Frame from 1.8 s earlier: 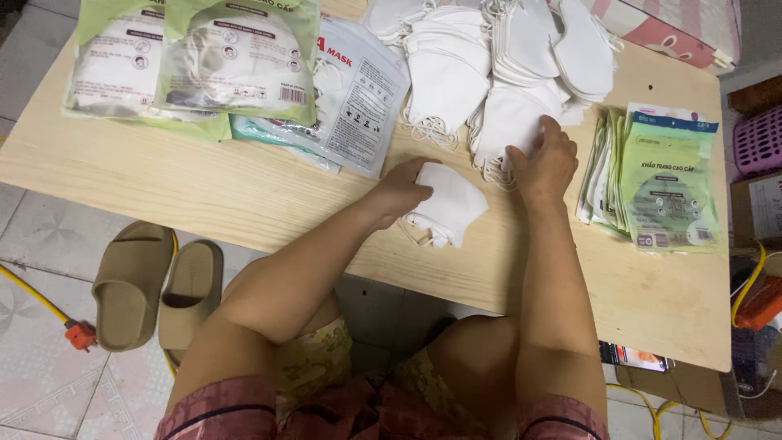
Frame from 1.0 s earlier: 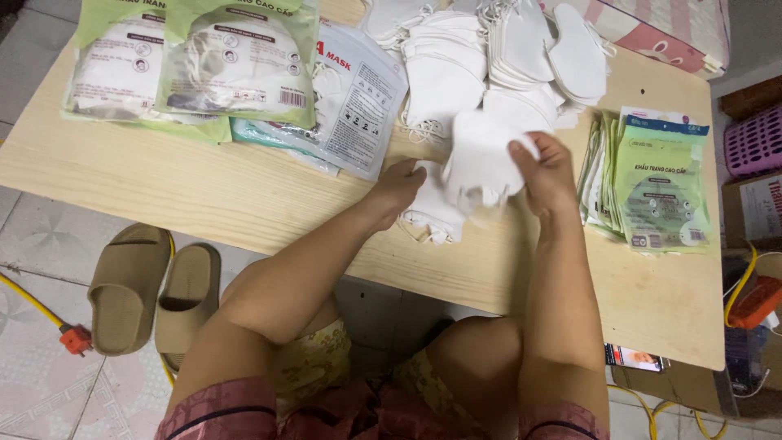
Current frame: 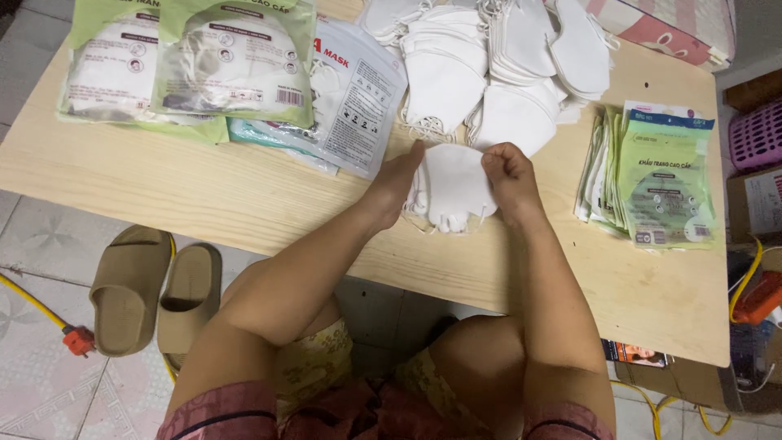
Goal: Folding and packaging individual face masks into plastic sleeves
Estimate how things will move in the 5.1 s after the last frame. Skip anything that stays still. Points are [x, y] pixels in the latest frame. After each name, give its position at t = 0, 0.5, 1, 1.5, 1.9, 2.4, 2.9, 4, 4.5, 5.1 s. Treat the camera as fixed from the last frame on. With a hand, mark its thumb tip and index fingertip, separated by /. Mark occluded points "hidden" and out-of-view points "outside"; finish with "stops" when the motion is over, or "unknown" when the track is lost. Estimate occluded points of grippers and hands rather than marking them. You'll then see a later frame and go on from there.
single white face mask: [516, 119] [516, 119] [513, 132] [497, 163] [458, 184] [471, 182] hidden hidden hidden hidden
single white face mask: hidden hidden hidden [510, 116] [510, 116] [510, 116] [510, 116] [513, 122] [516, 125] [454, 184]
left hand: [427, 142]/[432, 153] [427, 168]/[422, 161] [427, 180]/[445, 173] [423, 136]/[438, 160] [419, 142]/[429, 151] [430, 139]/[438, 144] [432, 166]/[435, 172] [431, 177]/[445, 173] [444, 160]/[447, 162] [433, 162]/[433, 170]
right hand: [486, 157]/[482, 158] [509, 136]/[550, 109] [528, 132]/[538, 121] [515, 145]/[524, 138] [479, 166]/[481, 161] [500, 158]/[499, 160] [497, 146]/[538, 116] [518, 151]/[550, 121] [513, 154]/[527, 142] [508, 140]/[534, 126]

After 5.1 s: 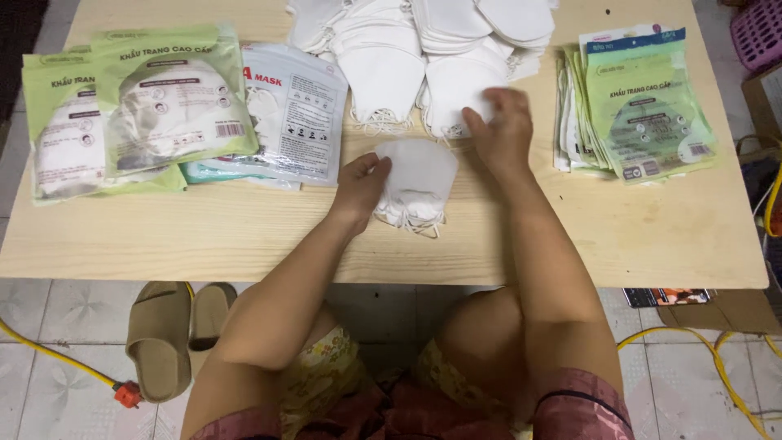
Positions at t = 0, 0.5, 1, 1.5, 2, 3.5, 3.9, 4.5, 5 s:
stack of white face masks: [414, 183] [417, 183] [415, 200] [416, 208] [413, 185] [419, 178] [424, 176] [398, 183] [405, 196]
single white face mask: [459, 95] [464, 92] [431, 148] [431, 153] [416, 180] hidden hidden hidden hidden
left hand: [389, 159]/[391, 167] [391, 159]/[380, 176] [386, 147]/[396, 165] [389, 161]/[393, 166] [400, 162]/[398, 160] [386, 155]/[400, 152] [393, 139]/[408, 135] [388, 160]/[385, 152] [398, 171]/[394, 160]
right hand: [460, 117]/[482, 96] [491, 98]/[512, 65] [468, 140]/[471, 122] [469, 157]/[465, 134] [457, 183]/[449, 148] [421, 197]/[429, 167] [430, 193]/[434, 175] [443, 157]/[439, 134] [414, 195]/[416, 170]

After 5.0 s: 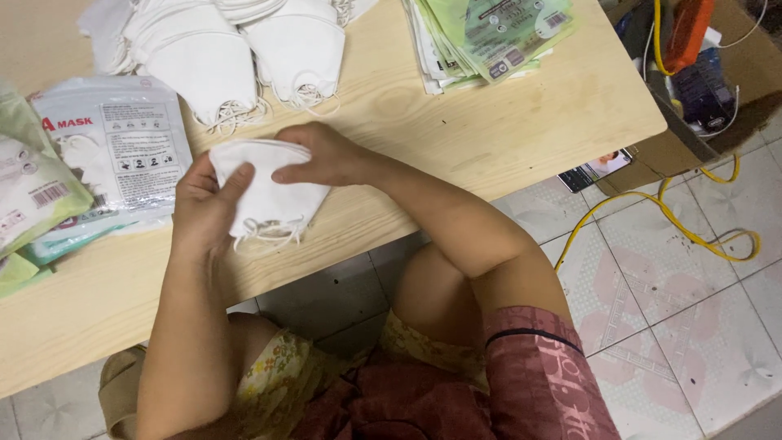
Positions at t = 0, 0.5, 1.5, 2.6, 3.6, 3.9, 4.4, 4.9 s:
stack of white face masks: [269, 187] [244, 174] [259, 206] [252, 206] [249, 202] [265, 200] [254, 204] [256, 204]
left hand: [247, 165]/[240, 155] [170, 136]/[211, 128] [197, 139]/[234, 161] [181, 141]/[226, 160] [183, 140]/[232, 153] [206, 142]/[244, 152] [192, 140]/[234, 153] [195, 140]/[236, 152]
right hand: [274, 183]/[269, 156] [245, 185]/[250, 156] [271, 167]/[252, 142] [271, 170]/[237, 134] [269, 192]/[242, 175] [270, 192]/[254, 172] [262, 188]/[240, 170] [260, 199]/[238, 179]

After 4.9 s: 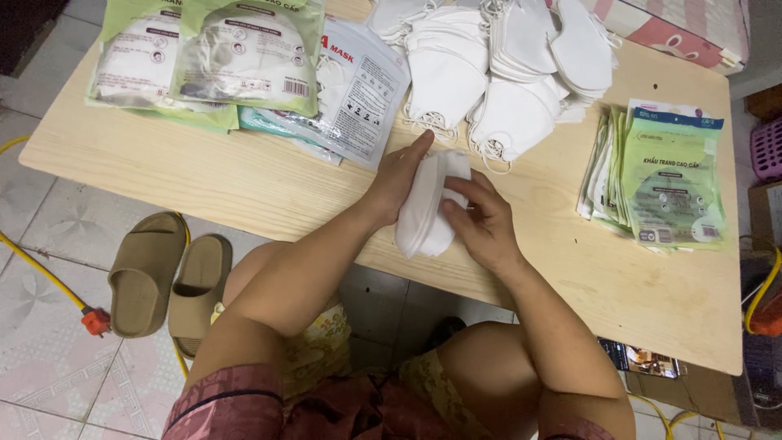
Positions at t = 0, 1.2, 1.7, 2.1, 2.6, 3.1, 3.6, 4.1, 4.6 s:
stack of white face masks: [431, 203] [432, 202] [432, 201] [432, 204] [481, 172] [460, 175] [458, 177] [450, 139] [445, 131]
green plastic mask sleeve: [671, 182] [671, 182] [671, 182] [671, 182] [671, 182] [671, 182] [671, 182] [714, 204] [675, 192]
left hand: [434, 132]/[436, 156] [435, 131]/[439, 155] [433, 132]/[437, 155] [436, 135]/[434, 152] [449, 146]/[452, 137] [448, 196]/[450, 175] [450, 200]/[451, 174] [439, 173]/[427, 147] [443, 160]/[427, 136]
right hand: [445, 204]/[443, 180] [453, 201]/[452, 171] [454, 197]/[449, 168] [458, 199]/[475, 150] [506, 174]/[522, 144] [478, 204]/[498, 168] [473, 203]/[491, 174] [602, 215]/[611, 196] [637, 218]/[631, 217]

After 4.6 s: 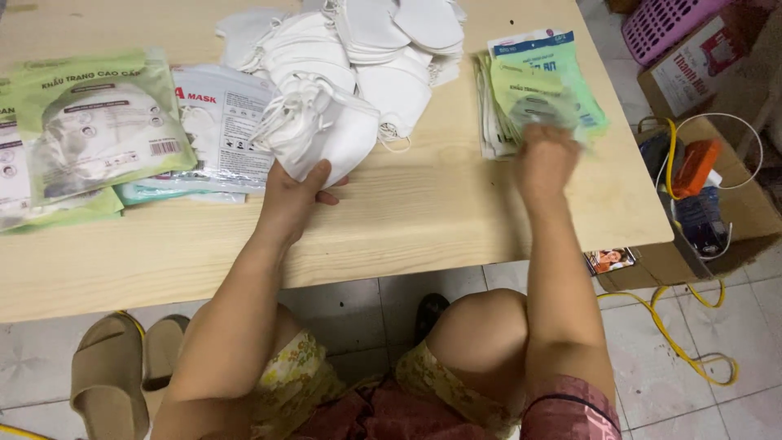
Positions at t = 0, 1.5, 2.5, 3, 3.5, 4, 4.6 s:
stack of white face masks: [320, 131] [444, 150] [439, 175] [414, 172] [406, 172] [395, 181] [387, 184]
green plastic mask sleeve: [538, 108] [369, 189] [352, 204] [335, 198] [330, 187] [335, 180] [351, 173]
left hand: [328, 158]/[308, 142] [387, 258]/[380, 197] [366, 221]/[368, 208] [376, 211]/[360, 210] [351, 192]/[346, 192] [336, 179]/[337, 178] [362, 186]/[360, 166]
right hand: [530, 141]/[525, 142] [435, 153]/[444, 137] [432, 178]/[433, 162] [406, 178]/[404, 160] [402, 181]/[400, 166] [394, 192]/[390, 174] [385, 197]/[374, 177]

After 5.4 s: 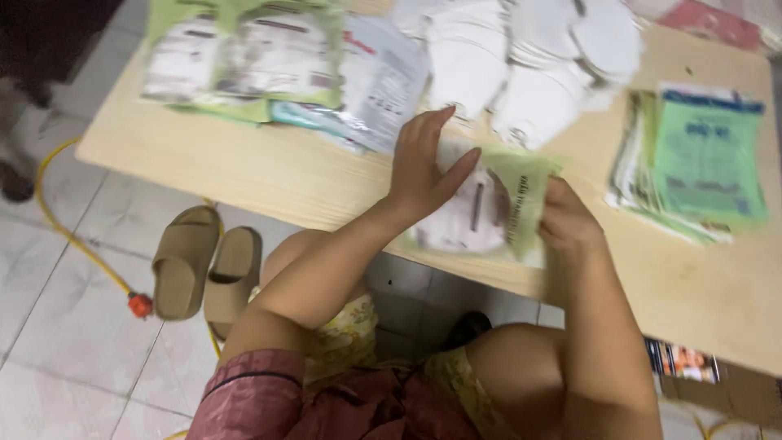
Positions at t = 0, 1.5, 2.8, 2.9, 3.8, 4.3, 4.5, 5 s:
stack of white face masks: [462, 214] [493, 197] [241, 46] stops
green plastic mask sleeve: [483, 204] [499, 178] [241, 33] stops
bunch of loose white face masks: [467, 59] [467, 59] [467, 59] [467, 59] [467, 59] [457, 52] [463, 45] outside
left hand: [480, 159]/[457, 118] [453, 130]/[450, 139] [379, 77]/[368, 38] [448, 132]/[444, 100] [453, 140]/[453, 136] [448, 138]/[453, 132] [450, 136]/[453, 130] [444, 138]/[440, 130]
right hand: [515, 210]/[510, 187] [559, 155]/[576, 159] [515, 152]/[520, 146] [519, 151]/[527, 138] [480, 100]/[489, 68] [447, 80]/[465, 6] [450, 79]/[463, 39] [528, 0]/outside

